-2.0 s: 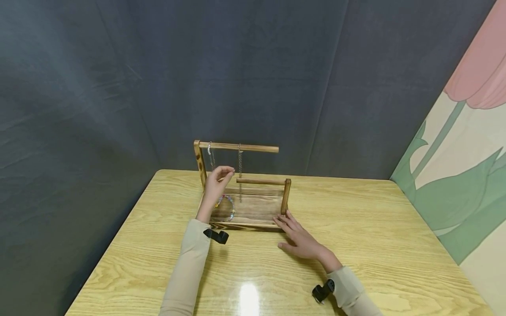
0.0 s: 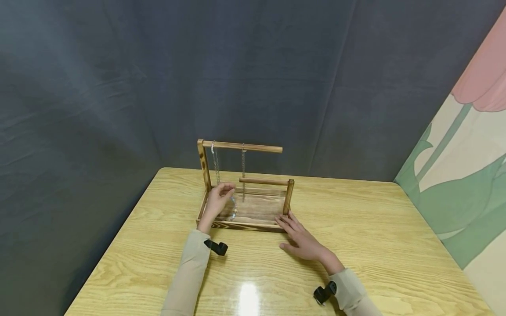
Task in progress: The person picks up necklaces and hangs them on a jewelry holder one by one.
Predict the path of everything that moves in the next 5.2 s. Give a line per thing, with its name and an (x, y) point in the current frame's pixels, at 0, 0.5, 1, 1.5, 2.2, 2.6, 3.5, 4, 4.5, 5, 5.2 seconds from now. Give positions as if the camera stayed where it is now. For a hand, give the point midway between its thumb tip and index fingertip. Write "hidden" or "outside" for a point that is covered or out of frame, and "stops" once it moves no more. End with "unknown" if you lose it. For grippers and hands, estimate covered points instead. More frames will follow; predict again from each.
left hand: (240, 188) (240, 192) (240, 197) (241, 200) (241, 207) (244, 209) (241, 212) (242, 212) (239, 208) (242, 202) (241, 201)

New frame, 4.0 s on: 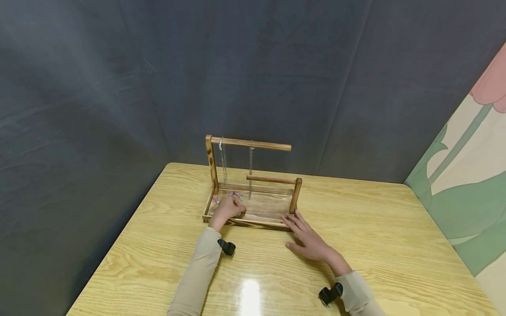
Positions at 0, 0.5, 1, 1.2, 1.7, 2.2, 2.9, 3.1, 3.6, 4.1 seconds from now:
colorful beaded necklace: (235, 201) (235, 201) (236, 201) (236, 201) (236, 200) (236, 197) (234, 193) stops
left hand: (248, 210) (246, 206) (248, 200) (248, 198) (245, 196) (242, 192) (242, 187) (242, 185) (241, 183) (240, 180)

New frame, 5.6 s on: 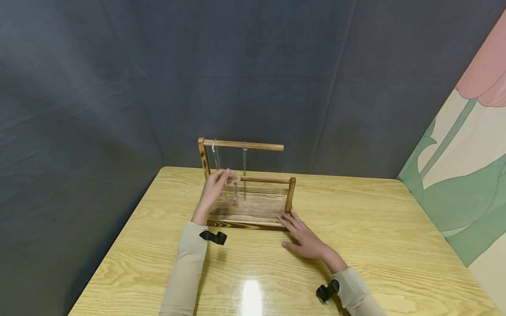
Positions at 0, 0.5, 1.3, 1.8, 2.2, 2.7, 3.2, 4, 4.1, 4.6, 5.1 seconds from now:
colorful beaded necklace: (234, 187) (235, 185) (240, 182) (244, 182) (246, 181) (250, 181) (253, 180) (257, 178) (258, 177) (262, 174) (266, 173)
left hand: (237, 173) (238, 170) (243, 167) (247, 167) (249, 167) (254, 166) (258, 164) (262, 162) (263, 162) (265, 159) (270, 159)

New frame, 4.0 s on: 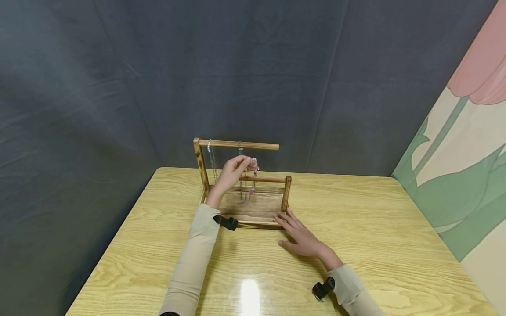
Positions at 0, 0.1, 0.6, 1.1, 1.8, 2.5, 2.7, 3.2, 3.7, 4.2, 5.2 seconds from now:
colorful beaded necklace: (253, 177) (254, 176) (258, 174) (262, 173) (267, 172) (272, 169) (272, 168) (278, 163) (282, 160) (280, 158) (278, 153)
left hand: (258, 162) (258, 161) (261, 158) (266, 158) (271, 157) (276, 154) (277, 153) (282, 149) (285, 146) (285, 143) (280, 137)

